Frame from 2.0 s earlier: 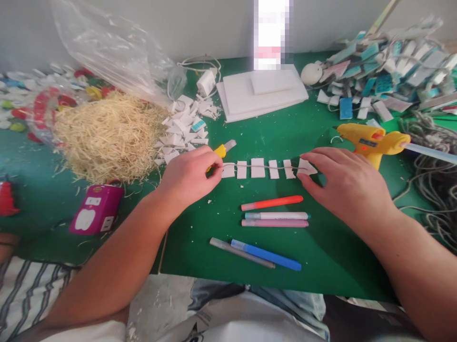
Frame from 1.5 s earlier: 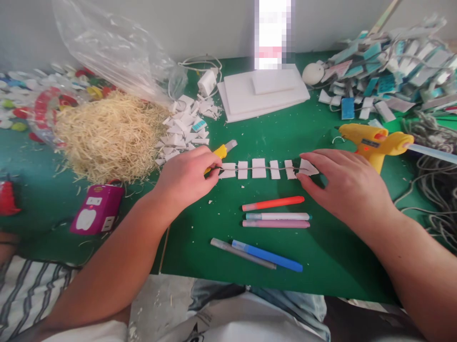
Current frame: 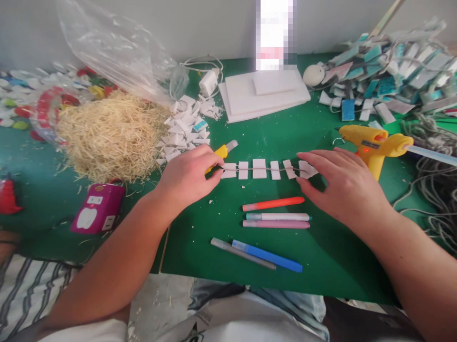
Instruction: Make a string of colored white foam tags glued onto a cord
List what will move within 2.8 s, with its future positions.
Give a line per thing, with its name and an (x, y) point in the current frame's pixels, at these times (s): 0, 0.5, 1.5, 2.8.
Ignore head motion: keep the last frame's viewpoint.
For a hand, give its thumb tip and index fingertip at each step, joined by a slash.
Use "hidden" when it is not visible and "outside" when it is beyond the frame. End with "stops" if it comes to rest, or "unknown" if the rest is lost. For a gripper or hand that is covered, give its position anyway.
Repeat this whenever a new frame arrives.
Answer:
short gray cord: (263, 168) (264, 168) (263, 168) (242, 178)
left hand: (217, 168)/(220, 166) (226, 170)/(234, 160) (215, 165)/(213, 174) (231, 172)/(234, 178)
right hand: (302, 174)/(292, 156) (298, 174)/(290, 159) (297, 175)/(289, 161) (242, 199)/(232, 173)

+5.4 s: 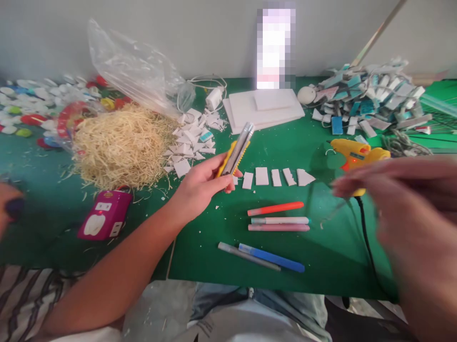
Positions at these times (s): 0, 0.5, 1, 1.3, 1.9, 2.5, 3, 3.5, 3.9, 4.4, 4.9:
short gray cord: (336, 209) (288, 197) (291, 195) (293, 196) (293, 203) (294, 203) (302, 202) (307, 203) (306, 207) (309, 209) (295, 207)
yellow utility knife: (234, 155) (250, 174) (253, 181) (254, 189) (255, 192) (255, 192) (255, 191) (256, 195) (262, 194) (262, 189) (259, 188)
left hand: (231, 176)/(241, 160) (250, 184)/(250, 177) (249, 191)/(251, 182) (249, 197)/(252, 185) (252, 198)/(256, 186) (253, 198)/(254, 187) (252, 197)/(256, 188) (255, 202)/(260, 193) (251, 199)/(264, 185) (251, 193)/(254, 177) (252, 191)/(254, 175)
right hand: (328, 175)/(328, 178) (288, 178)/(290, 183) (296, 173)/(295, 169) (295, 172)/(292, 168) (288, 177)/(282, 175) (286, 180)/(281, 183) (287, 182)/(286, 179) (295, 188)/(302, 189) (282, 194)/(297, 196) (286, 185)/(292, 194) (281, 186)/(282, 194)

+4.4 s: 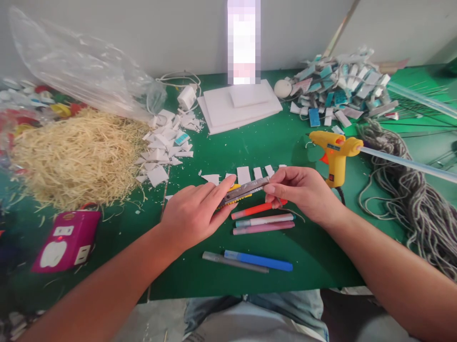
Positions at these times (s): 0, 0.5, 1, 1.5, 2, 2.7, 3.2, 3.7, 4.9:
short gray cord: (287, 210) (276, 207) (278, 209) (299, 199) (279, 191) (272, 181) (267, 179) (268, 188) (263, 181)
yellow utility knife: (241, 192) (239, 191) (240, 189) (190, 153) (243, 192) (241, 189) (240, 186) (194, 145) (164, 146)
left hand: (230, 198)/(232, 180) (231, 195)/(231, 178) (230, 196)/(230, 178) (192, 160)/(188, 150) (233, 197)/(239, 181) (233, 193)/(238, 178) (232, 192)/(232, 180) (204, 164)/(203, 147) (185, 155)/(185, 157)
right hand: (260, 188)/(271, 195) (261, 186)/(262, 194) (266, 187)/(273, 198) (278, 177)/(290, 185) (276, 180)/(276, 187) (274, 184)/(272, 191) (265, 185)/(267, 196) (268, 190)/(279, 200) (260, 187)/(262, 192)

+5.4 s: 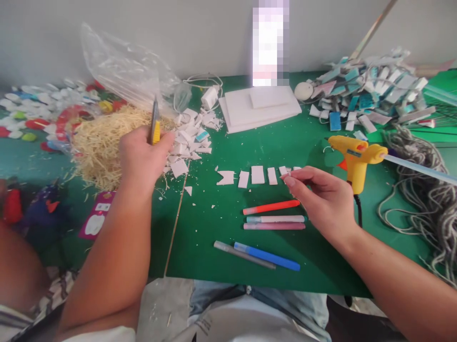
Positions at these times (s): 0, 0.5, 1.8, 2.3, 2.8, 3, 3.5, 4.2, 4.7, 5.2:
short gray cord: (289, 186) (294, 192) (327, 170) (296, 173) (280, 169) (278, 166) (270, 170) (269, 173) (268, 174) (264, 174)
yellow utility knife: (155, 127) (226, 168) (270, 208) (265, 211) stops
left hand: (169, 137)/(167, 139) (228, 178)/(234, 160) (259, 209)/(272, 201) (264, 208)/(266, 199) (248, 178)/(250, 182) (239, 171)/(243, 174) (235, 168)/(239, 172) (240, 171)/(244, 173) (235, 172)/(240, 171) (229, 182)/(235, 165)
right hand: (284, 180)/(285, 185) (303, 172)/(303, 177) (363, 160)/(362, 172) (315, 167)/(315, 173) (314, 158)/(317, 167) (312, 154)/(322, 162) (304, 171)/(301, 175) (309, 174)/(299, 174) (301, 171)/(297, 171) (286, 177)/(275, 162)

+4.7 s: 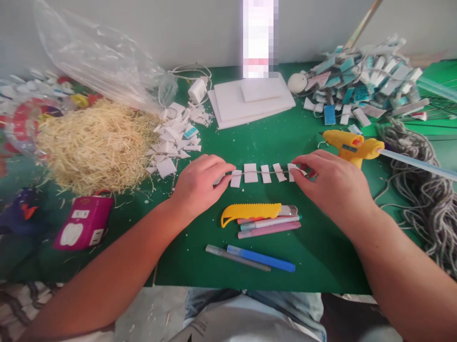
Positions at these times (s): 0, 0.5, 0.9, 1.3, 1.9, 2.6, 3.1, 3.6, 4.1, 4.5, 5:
short gray cord: (261, 172) (258, 172) (258, 172) (258, 172) (258, 172) (259, 172) (259, 172) (245, 173) (244, 175) (241, 177) (263, 171)
left hand: (226, 171)/(232, 170) (220, 182)/(227, 164) (221, 181)/(228, 166) (223, 181)/(229, 166) (231, 181)/(237, 165) (228, 183)/(230, 159) (220, 182)/(229, 163) (222, 181)/(230, 164) (217, 184)/(225, 160) (218, 181)/(225, 161) (219, 176)/(224, 159)
right hand: (295, 168)/(291, 168) (281, 176)/(269, 160) (286, 178)/(268, 159) (282, 176)/(268, 159) (272, 178)/(259, 161) (266, 181)/(258, 158) (261, 183)/(249, 161) (255, 178)/(240, 161) (241, 174)/(233, 174) (238, 178)/(230, 179) (344, 203)/(337, 209)

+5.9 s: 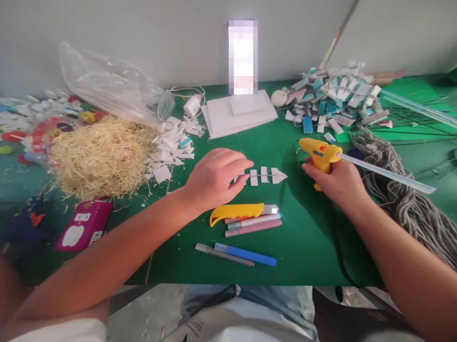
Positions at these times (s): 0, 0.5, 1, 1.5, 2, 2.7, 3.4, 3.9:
short gray cord: (257, 175) (257, 175) (257, 175) (269, 176) (274, 175) (274, 171) (271, 163) (278, 170)
yellow hot glue gun: (321, 153) (344, 159) (341, 161) (338, 164) (329, 172) (318, 182) (316, 182) (313, 182)
left hand: (245, 171)/(250, 168) (294, 167)/(304, 147) (309, 180)/(314, 161) (265, 171)/(265, 173) (266, 171)/(264, 177) (263, 166)/(259, 174) (260, 159)/(257, 169) (267, 164)/(262, 174)
right hand: (304, 165)/(312, 170) (313, 166)/(315, 168) (306, 171)/(311, 167) (314, 174)/(319, 179) unknown

